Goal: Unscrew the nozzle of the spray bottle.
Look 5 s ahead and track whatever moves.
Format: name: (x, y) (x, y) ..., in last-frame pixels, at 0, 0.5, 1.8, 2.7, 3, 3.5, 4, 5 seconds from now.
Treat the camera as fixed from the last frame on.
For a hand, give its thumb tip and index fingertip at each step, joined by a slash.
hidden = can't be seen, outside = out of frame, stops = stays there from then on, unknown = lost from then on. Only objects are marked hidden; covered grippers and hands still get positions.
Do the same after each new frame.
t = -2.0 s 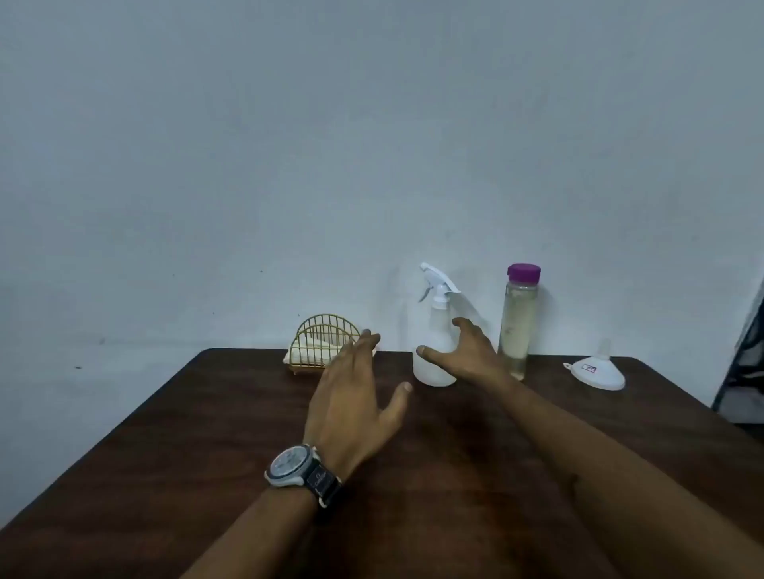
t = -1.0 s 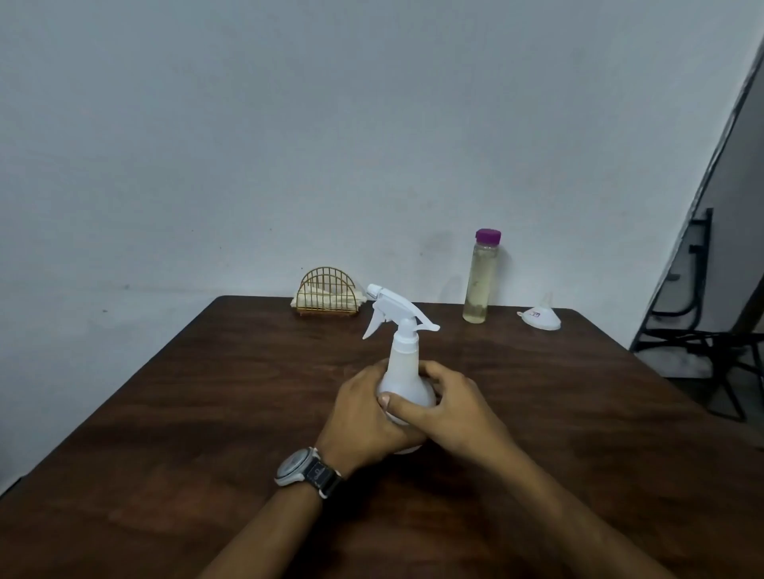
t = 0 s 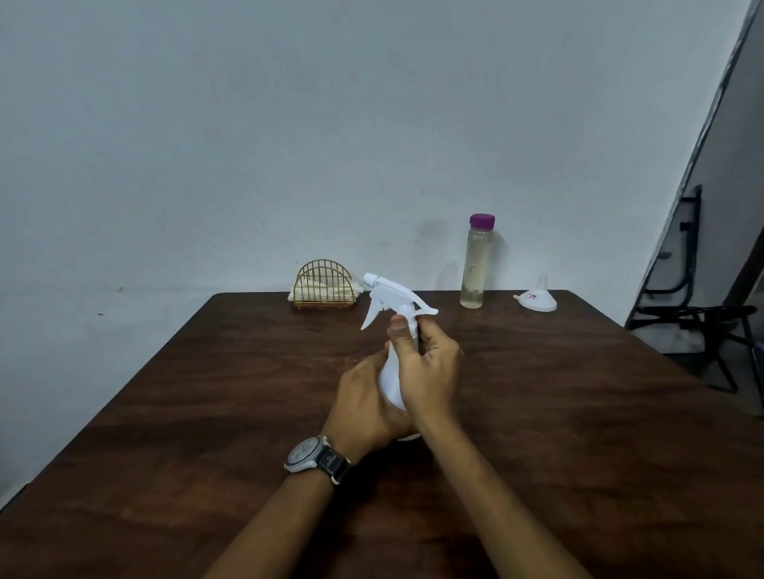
left hand: (429, 389)/(413, 367) (428, 400)/(408, 378) (424, 390)/(410, 369) (422, 393)/(410, 373) (429, 406)/(405, 381) (427, 396)/(412, 361) (422, 390)/(405, 371) (424, 393)/(403, 362)
right hand: (397, 317)/(392, 339) (381, 325)/(409, 318) (398, 320)/(398, 320) (394, 323)/(407, 329) (410, 321)/(395, 308) (390, 326)/(411, 318) (420, 322)/(409, 314) (428, 321)/(406, 312)

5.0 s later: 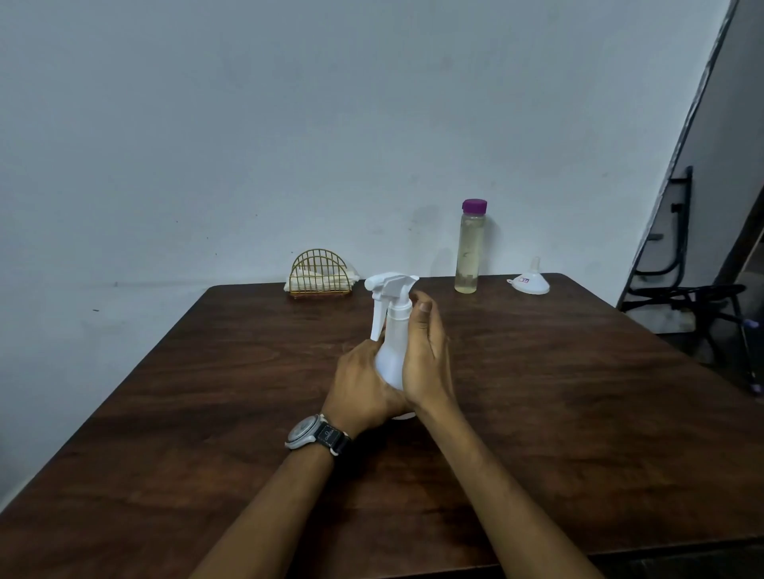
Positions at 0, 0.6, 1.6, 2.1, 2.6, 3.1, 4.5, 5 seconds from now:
right hand: (422, 304)/(401, 296) (413, 308)/(407, 299) (400, 304)/(400, 296) (392, 309)/(400, 300) (404, 303)/(392, 295) (409, 302)/(400, 293) (410, 303)/(397, 297) (398, 304)/(402, 296)

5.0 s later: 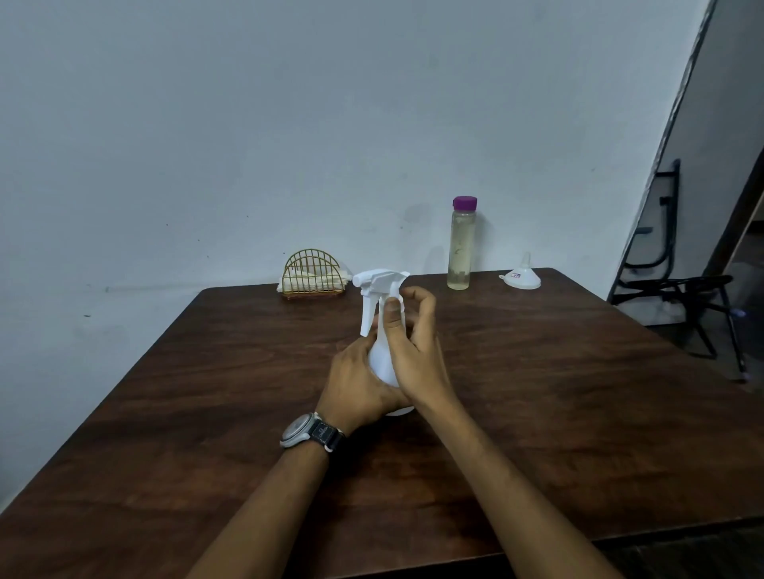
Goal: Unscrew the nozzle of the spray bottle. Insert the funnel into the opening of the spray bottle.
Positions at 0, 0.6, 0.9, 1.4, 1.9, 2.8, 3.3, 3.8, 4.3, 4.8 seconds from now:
white spray bottle body: (382, 362) (384, 362) (392, 359) stops
white spray nozzle with tube: (381, 285) (384, 285) (385, 276) (400, 256) (431, 227) (446, 159) (486, 142) (592, 189) (650, 234) (613, 327)
right hand: (389, 302)/(393, 293) (391, 305)/(384, 294) (389, 293)/(378, 294) (396, 285)/(420, 245) (415, 257)/(427, 220) (434, 201)/(430, 151) (467, 186)/(471, 128) (558, 218)/(567, 214) (608, 248)/(622, 240) (589, 330)/(600, 331)

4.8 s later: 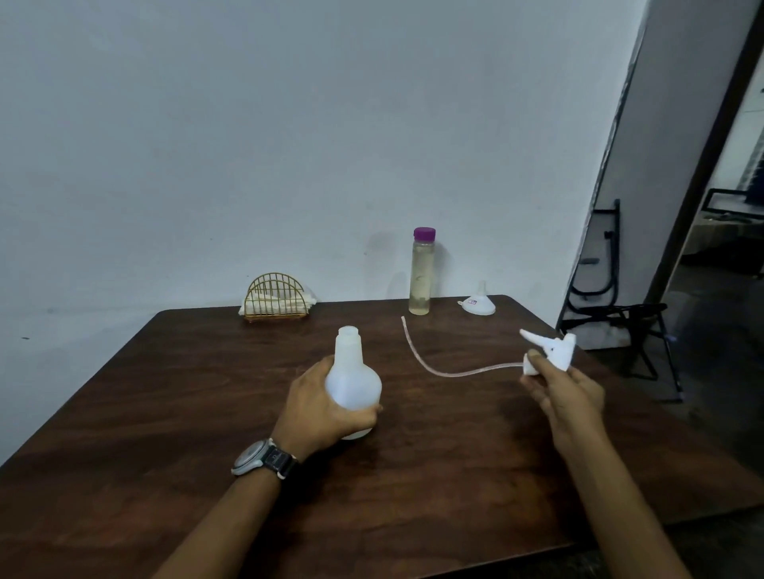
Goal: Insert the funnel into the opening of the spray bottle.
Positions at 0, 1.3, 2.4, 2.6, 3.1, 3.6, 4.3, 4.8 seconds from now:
white spray bottle body: (352, 382) (358, 375) (364, 341) (364, 341) (361, 352) (348, 387) (347, 390) (344, 395)
white spray nozzle with tube: (552, 352) (519, 394) stops
white plastic funnel: (479, 303) (479, 303) (452, 301) (453, 302) (440, 332) (406, 314) (345, 288) (341, 309)
left hand: (380, 408)/(354, 368) (389, 411)/(357, 352) (383, 369)/(359, 324) (382, 368)/(359, 324) (381, 381)/(354, 331) (375, 426)/(343, 365) (374, 425)/(345, 374) (374, 423)/(343, 376)
right hand: (529, 355)/(540, 355) (483, 321)/(490, 327) (455, 302)/(462, 298) (452, 304)/(460, 300) (430, 341)/(441, 331) (392, 317)/(396, 286) (371, 262)/(319, 280) (367, 291)/(320, 313)

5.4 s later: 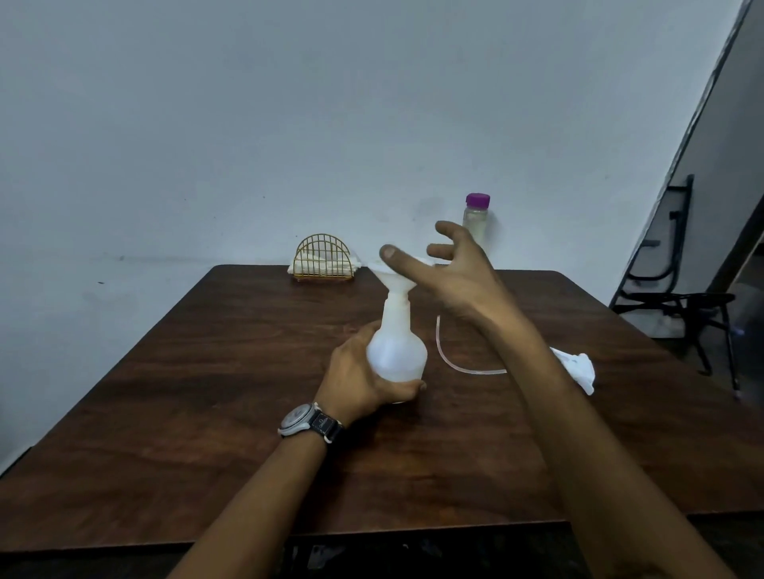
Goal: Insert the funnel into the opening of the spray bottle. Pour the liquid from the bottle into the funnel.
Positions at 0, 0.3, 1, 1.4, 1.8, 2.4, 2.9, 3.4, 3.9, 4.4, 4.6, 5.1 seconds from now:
clear bottle of yellowish liquid: (475, 227) (475, 227) (475, 227) (475, 227) (475, 227) (465, 243) (463, 236) (500, 274) (526, 428) (505, 414) (498, 401) (490, 397)
purple bottle cap: (477, 201) (477, 201) (477, 201) (477, 201) (477, 201) (474, 201) (476, 197) (521, 207) (526, 307) (498, 306) (488, 299) (477, 301)
left hand: (420, 385)/(394, 327) (421, 384)/(394, 326) (433, 380)/(378, 305) (341, 304)/(350, 301) (351, 333)/(353, 320) (361, 314)/(364, 305) (354, 307)/(356, 294) (335, 331)/(340, 311) (505, 422)/(466, 363) (516, 393)/(488, 370) (519, 383)/(489, 352) (508, 378)/(480, 362)
right hand: (384, 245)/(435, 218) (392, 270)/(428, 223) (410, 277)/(431, 217) (447, 252)/(444, 240) (461, 264)/(469, 256) (452, 229)/(476, 189) (460, 229)/(475, 190) (490, 254)/(517, 195) (485, 372)/(511, 278) (474, 315)/(486, 260) (430, 276)/(445, 265) (451, 294)/(423, 285)

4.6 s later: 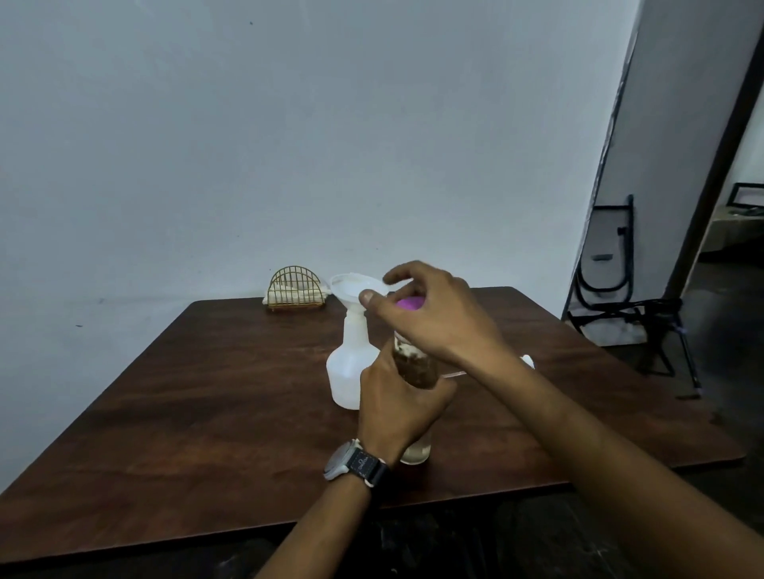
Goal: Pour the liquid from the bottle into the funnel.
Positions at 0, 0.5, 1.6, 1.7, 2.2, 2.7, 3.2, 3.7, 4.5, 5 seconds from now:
clear bottle of yellowish liquid: (415, 380) (404, 366) (414, 368) (412, 371) stops
right hand: (365, 289)/(381, 281) (388, 305)/(367, 299) (386, 303)/(412, 305) (394, 309)/(398, 304) (406, 307)/(387, 306) (379, 286)/(377, 304) (405, 276)/(389, 275) (403, 271)/(401, 280) (384, 300)/(391, 302) (391, 304)/(396, 305)

